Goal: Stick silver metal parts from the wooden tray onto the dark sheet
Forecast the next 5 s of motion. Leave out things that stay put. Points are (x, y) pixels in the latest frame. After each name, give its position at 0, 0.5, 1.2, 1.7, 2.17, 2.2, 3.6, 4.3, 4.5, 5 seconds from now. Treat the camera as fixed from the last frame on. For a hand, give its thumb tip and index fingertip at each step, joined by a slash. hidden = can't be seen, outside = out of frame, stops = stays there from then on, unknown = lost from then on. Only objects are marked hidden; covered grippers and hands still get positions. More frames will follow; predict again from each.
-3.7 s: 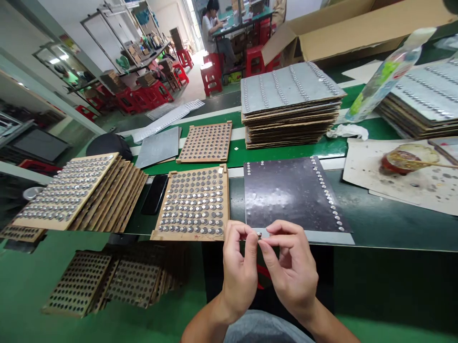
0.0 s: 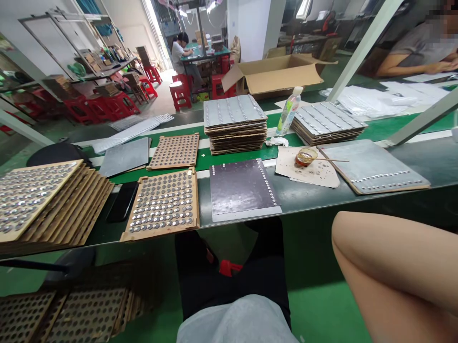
small silver metal disc: (223, 166) (223, 166) (230, 168) (224, 171) (226, 210) (227, 211) (223, 214) stops

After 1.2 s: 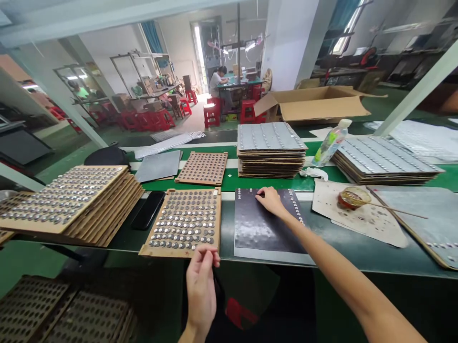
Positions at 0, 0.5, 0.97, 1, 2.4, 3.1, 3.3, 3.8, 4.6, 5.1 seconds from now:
small silver metal disc: (256, 194) (251, 197) (255, 252) (256, 253) (251, 256) (249, 256) (246, 253) (248, 255) (251, 259) (249, 254)
left hand: (208, 247)/(212, 250) (234, 234)/(237, 240) (255, 245)/(255, 254) (255, 246)/(255, 255) (248, 248)/(249, 260) (247, 245)/(248, 258) (244, 243)/(245, 255) (243, 247)/(245, 256) (248, 250)/(249, 259) (246, 245)/(247, 257)
right hand: (254, 191)/(257, 186) (250, 194)/(251, 195) (258, 248)/(256, 249) (259, 249)/(257, 249) (261, 252)/(259, 257) (265, 252)/(261, 258) (262, 261)/(258, 263) (255, 252)/(255, 258) (263, 245)/(262, 251) (254, 250)/(254, 256)

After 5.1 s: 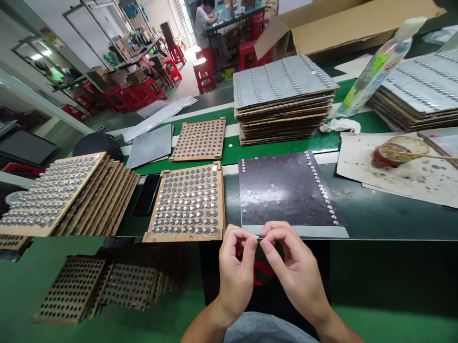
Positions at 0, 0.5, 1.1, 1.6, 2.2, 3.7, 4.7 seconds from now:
small silver metal disc: (258, 237) (258, 236) (258, 238) (258, 239) (245, 234) hidden hidden
left hand: (252, 234)/(255, 245) (255, 231)/(256, 245) (251, 232)/(254, 246) (253, 234)/(256, 246) (240, 227)/(242, 241) (185, 209)/(186, 215) (245, 225)/(247, 236)
right hand: (263, 238)/(263, 247) (262, 238)/(261, 246) (263, 236)/(262, 244) (274, 228)/(267, 232) (263, 221)/(262, 224) (252, 155)/(256, 152) (256, 233)/(251, 235)

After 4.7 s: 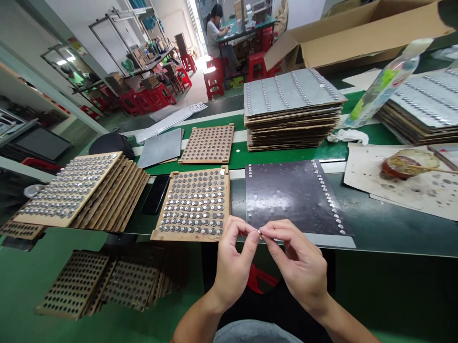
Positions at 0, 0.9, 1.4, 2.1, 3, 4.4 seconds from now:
left hand: (254, 227)/(255, 238) (257, 235)/(260, 243) (254, 232)/(257, 240) (254, 229)/(257, 241) (254, 232)/(258, 241) (188, 210)/(192, 215)
right hand: (264, 236)/(260, 236) (275, 228)/(271, 236) (266, 236)/(264, 241) (265, 236)/(264, 241) (270, 227)/(266, 231) (256, 181)/(255, 180)

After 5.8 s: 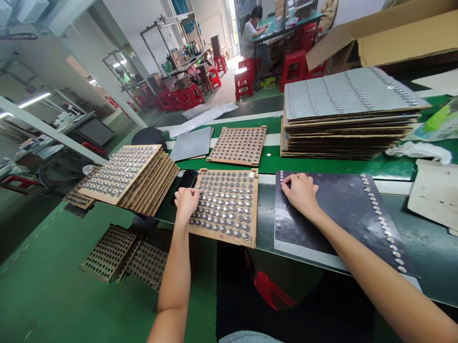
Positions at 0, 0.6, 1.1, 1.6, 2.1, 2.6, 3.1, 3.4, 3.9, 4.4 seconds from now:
small silver metal disc: (282, 183) (291, 220) (309, 248) (308, 248) (310, 249) (310, 252) (305, 250) (307, 252) (305, 247) (309, 251)
left hand: (199, 190)/(194, 189) (265, 219)/(267, 226) (298, 242)/(300, 251) (295, 243)/(298, 253) (298, 242)/(299, 253) (295, 246)/(299, 253) (296, 244)/(297, 253) (299, 247)/(298, 256) (296, 240)/(296, 251) (291, 247)/(298, 253)
right hand: (284, 183)/(283, 184) (293, 219)/(290, 221) (312, 255)/(314, 252) (318, 254)/(316, 259) (331, 251)/(322, 256) (316, 253)/(315, 260) (325, 250)/(324, 263) (326, 248)/(324, 261) (330, 255)/(328, 268) (312, 250)/(314, 262)

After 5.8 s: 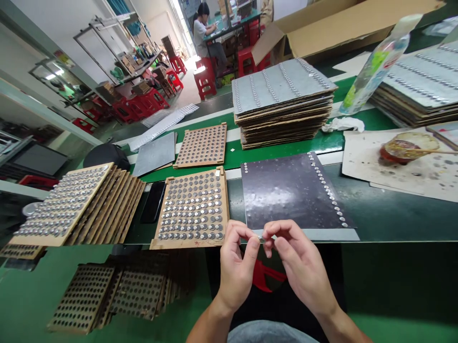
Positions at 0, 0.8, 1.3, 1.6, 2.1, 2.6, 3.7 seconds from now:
small silver metal disc: hidden (245, 171) (245, 171) (245, 171) (245, 171) (244, 216) (246, 236)
left hand: (254, 232)/(257, 243) (251, 229)/(253, 241) (173, 204)/(176, 207) (173, 201)/(172, 204) (177, 207)/(180, 210) (234, 215)/(238, 224) (241, 232)/(246, 241)
right hand: (270, 233)/(266, 236) (262, 233)/(263, 240) (256, 205)/(256, 200) (256, 199)/(254, 197) (247, 172)/(249, 170) (247, 213)/(246, 215) (263, 231)/(260, 239)

